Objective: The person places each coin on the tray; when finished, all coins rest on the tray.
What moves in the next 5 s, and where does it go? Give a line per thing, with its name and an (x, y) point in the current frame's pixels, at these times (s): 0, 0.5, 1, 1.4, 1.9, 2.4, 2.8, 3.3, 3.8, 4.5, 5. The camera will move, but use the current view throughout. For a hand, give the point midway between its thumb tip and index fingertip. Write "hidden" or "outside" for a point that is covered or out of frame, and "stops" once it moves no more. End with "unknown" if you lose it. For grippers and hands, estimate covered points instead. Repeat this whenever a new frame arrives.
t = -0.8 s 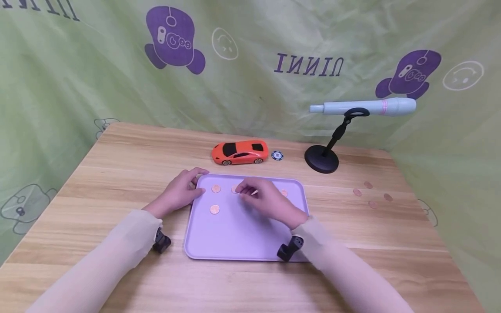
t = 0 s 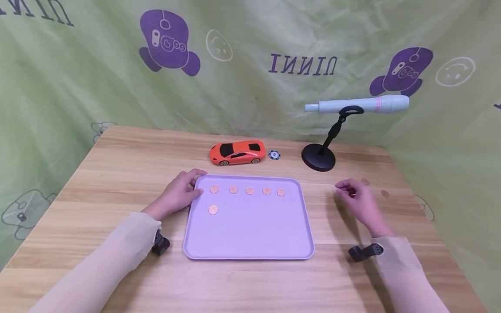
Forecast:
copper coin: hidden hidden (368, 201) (369, 202) (370, 202) (368, 202) (344, 197) (290, 187) (248, 200) (233, 207) (233, 209)
right hand: (339, 190) (367, 199) (368, 201) (370, 201) (370, 202) (367, 203) (343, 196) (290, 186) (246, 198) (232, 208) (232, 210)

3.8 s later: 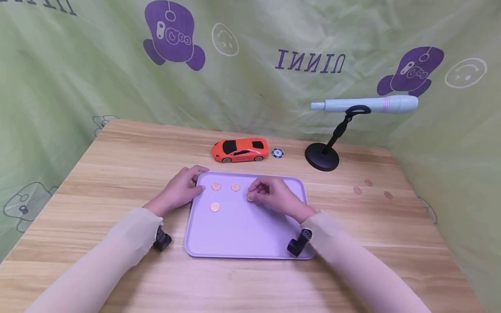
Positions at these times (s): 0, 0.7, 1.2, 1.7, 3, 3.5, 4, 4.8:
copper coin: (250, 198) (236, 205) stops
right hand: (249, 197) (234, 206) (234, 208) (236, 205) (354, 185) (358, 188) stops

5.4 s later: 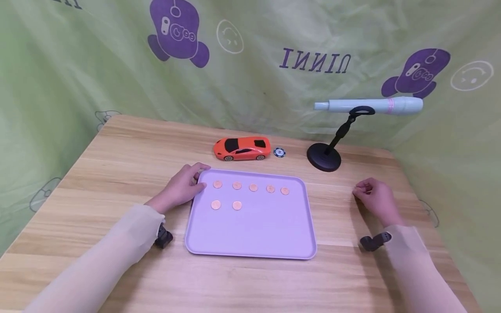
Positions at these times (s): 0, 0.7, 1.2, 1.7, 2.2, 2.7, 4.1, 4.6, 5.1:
copper coin: (359, 190) (299, 188) (266, 202) (254, 206) stops
right hand: (357, 190) (298, 189) (265, 202) (252, 208) (253, 207) (253, 207) (378, 190) (389, 195) (391, 196)

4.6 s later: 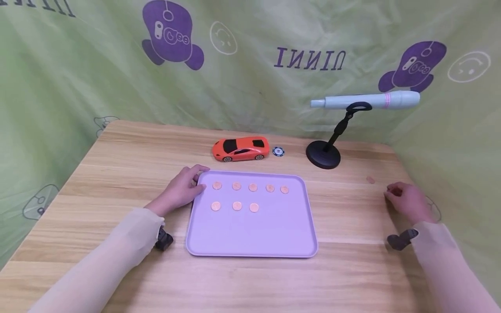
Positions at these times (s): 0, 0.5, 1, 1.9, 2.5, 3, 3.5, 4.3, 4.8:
copper coin: (388, 193) (392, 192) (397, 190) (393, 195) (375, 186) (316, 190) (282, 206) (272, 208) (271, 209)
right hand: (390, 191) (392, 192) (395, 192) (396, 195) (376, 186) (316, 191) (283, 207) (272, 209) (271, 210)

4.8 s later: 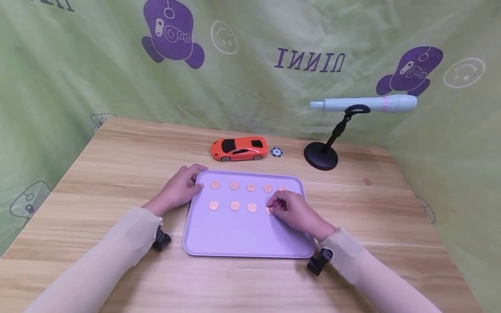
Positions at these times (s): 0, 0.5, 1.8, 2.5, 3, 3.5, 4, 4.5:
copper coin: (367, 182) (367, 182) hidden (368, 182) (371, 185) (372, 187) (343, 184) (302, 194)
right hand: (269, 210) (277, 207) (369, 182) (369, 181) (370, 185) (371, 186) (344, 182) (302, 195)

